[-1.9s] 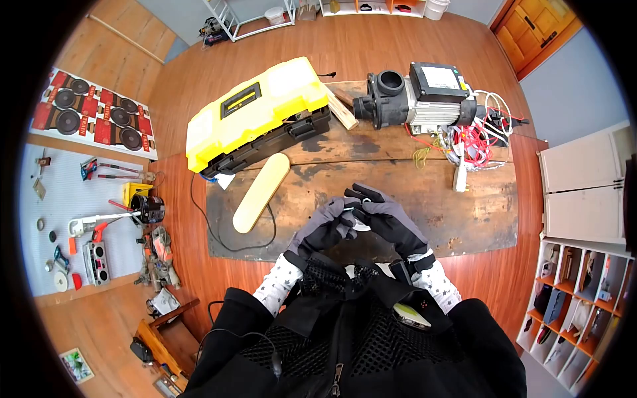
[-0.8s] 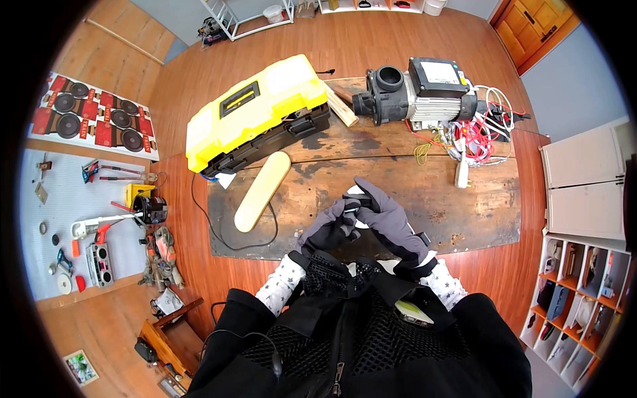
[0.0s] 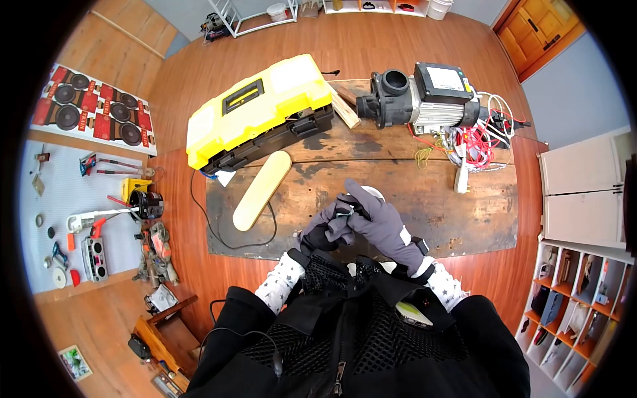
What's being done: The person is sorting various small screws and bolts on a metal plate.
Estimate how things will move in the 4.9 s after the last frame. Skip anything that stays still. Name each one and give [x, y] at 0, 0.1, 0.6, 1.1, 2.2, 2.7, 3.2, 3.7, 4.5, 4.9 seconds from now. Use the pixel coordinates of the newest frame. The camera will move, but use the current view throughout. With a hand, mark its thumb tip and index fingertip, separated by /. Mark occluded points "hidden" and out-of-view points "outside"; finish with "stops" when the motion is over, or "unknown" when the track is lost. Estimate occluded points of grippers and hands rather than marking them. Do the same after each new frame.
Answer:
small metal bolt: [344, 212] [344, 212] [353, 205] [356, 197] [359, 206] [359, 203] [359, 200] [355, 200] [356, 201] [360, 198]
left hand: [349, 223]/[354, 205] [348, 223]/[354, 205] [336, 202]/[357, 203] [346, 191]/[359, 190] [349, 200]/[361, 198] [362, 188]/[374, 191] [355, 183]/[371, 192] [347, 192]/[364, 191] [351, 199]/[364, 187] [352, 204]/[361, 184]
right hand: [354, 215]/[348, 182] [355, 215]/[348, 183] [358, 211]/[350, 181] [364, 202]/[363, 179] [368, 204]/[362, 183] [376, 202]/[372, 174] [367, 205]/[365, 178] [364, 210]/[361, 182] [362, 204]/[368, 174] [367, 204]/[371, 168]

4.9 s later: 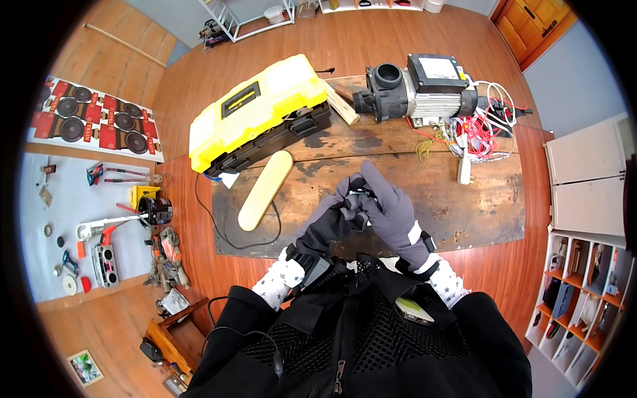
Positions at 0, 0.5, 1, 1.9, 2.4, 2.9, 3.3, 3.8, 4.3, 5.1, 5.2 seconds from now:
small metal bolt: [358, 192] [365, 198] [367, 197] [370, 194] [365, 199] [364, 212] [363, 206] [363, 202] [364, 198] [366, 193] [366, 192]
left hand: [351, 199]/[359, 179] [352, 199]/[368, 193] [350, 187]/[374, 190] [350, 180]/[377, 181] [366, 207]/[375, 192] [373, 223]/[374, 203] [361, 204]/[376, 196] [369, 204]/[381, 193] [364, 178]/[375, 178] [363, 182]/[380, 183] [357, 178]/[378, 181]
right hand: [365, 198]/[366, 162] [368, 202]/[379, 154] [371, 196]/[379, 156] [371, 199]/[375, 157] [369, 199]/[371, 153] [364, 221]/[364, 172] [363, 213]/[365, 171] [365, 203]/[363, 168] [373, 191]/[378, 159] [374, 192]/[365, 169] [376, 190]/[361, 171]

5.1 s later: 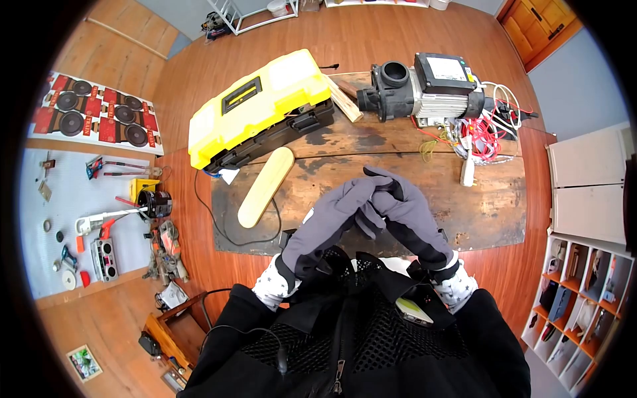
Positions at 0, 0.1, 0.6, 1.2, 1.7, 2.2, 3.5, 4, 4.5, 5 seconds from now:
left hand: [367, 186]/[383, 186] [361, 182]/[382, 185] [372, 192]/[373, 199] [372, 200]/[371, 210] [350, 177]/[365, 186] [366, 181]/[374, 192] [360, 184]/[360, 194] [361, 183]/[360, 191] [357, 178]/[364, 183] [349, 183]/[365, 202]
right hand: [377, 195]/[369, 171] [380, 194]/[365, 173] [369, 198]/[357, 183] [371, 208]/[360, 194] [380, 197]/[375, 180] [389, 194]/[379, 172] [379, 201]/[375, 178] [377, 200]/[375, 176] [380, 193]/[382, 169] [373, 198]/[368, 169]

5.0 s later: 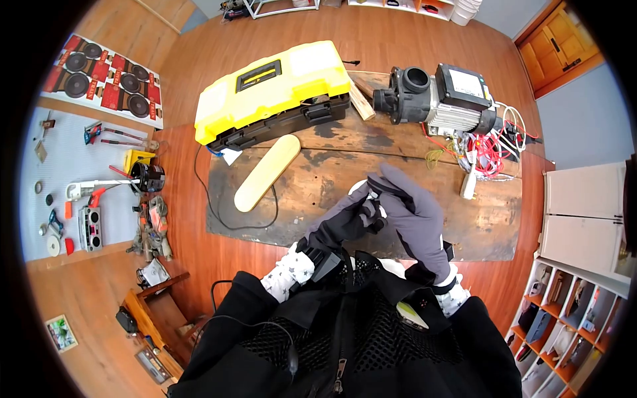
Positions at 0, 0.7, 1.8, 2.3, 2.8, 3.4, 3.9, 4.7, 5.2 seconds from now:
left hand: [357, 179]/[371, 199] [359, 184]/[380, 192] [360, 179]/[376, 178] [367, 173]/[382, 190] [353, 189]/[361, 172] [353, 188]/[362, 167] [355, 170]/[365, 178] [370, 188]/[381, 191] [372, 192]/[374, 195]
right hand: [385, 195]/[384, 166] [389, 204]/[389, 170] [380, 192]/[372, 174] [371, 214]/[363, 205] [369, 208]/[361, 191] [366, 207]/[360, 187] [384, 191]/[377, 180] [379, 199]/[371, 187] [380, 203]/[373, 185]

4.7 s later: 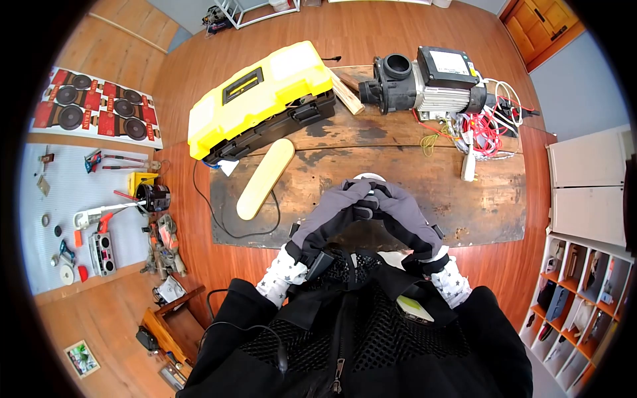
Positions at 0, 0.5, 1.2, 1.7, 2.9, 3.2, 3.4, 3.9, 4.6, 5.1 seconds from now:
small metal bolt: [371, 193] hidden hidden hidden [373, 190] [375, 187] [376, 189] [377, 194] [380, 202] [382, 202]
left hand: [362, 181]/[375, 184] [366, 185]/[370, 188] [365, 191]/[370, 192] [365, 191]/[370, 190] [362, 183]/[367, 185] [365, 184]/[371, 184] [365, 185]/[371, 184] [368, 192]/[372, 198] [372, 201]/[375, 190] [375, 202]/[375, 197]
right hand: [374, 192]/[365, 180] [375, 196]/[366, 178] [373, 207]/[364, 180] [369, 206]/[365, 177] [376, 200]/[372, 169] [373, 197]/[374, 169] [374, 198]/[376, 169] [373, 204]/[371, 176] [374, 207]/[371, 184] [377, 207]/[375, 186]

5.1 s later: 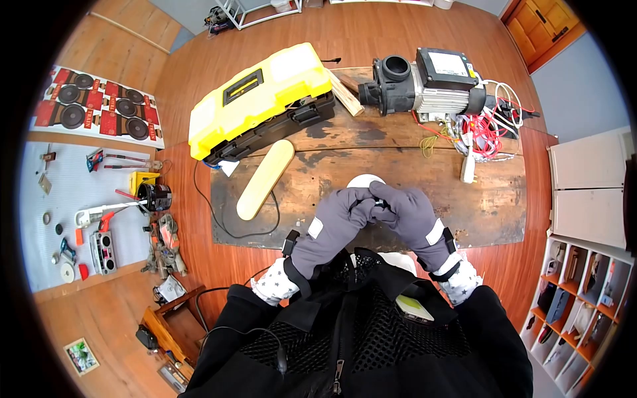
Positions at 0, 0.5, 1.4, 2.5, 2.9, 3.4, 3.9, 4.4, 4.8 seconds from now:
small metal bolt: [379, 203] hidden hidden [379, 219] [380, 218] [378, 218] [379, 215] hidden hidden
left hand: [373, 203]/[372, 198] [371, 201]/[367, 200] [367, 205]/[367, 198] [370, 213]/[373, 225] [371, 213]/[364, 221] [367, 207]/[368, 224] [369, 202]/[374, 225] [368, 209]/[372, 219] [372, 212]/[369, 221]
right hand: [374, 209]/[373, 187] [368, 203]/[372, 190] [374, 200]/[375, 200] [371, 225]/[375, 207] [372, 224]/[371, 198] [371, 225]/[367, 200] [372, 220]/[368, 199] [380, 216]/[369, 193] [376, 218]/[372, 200]

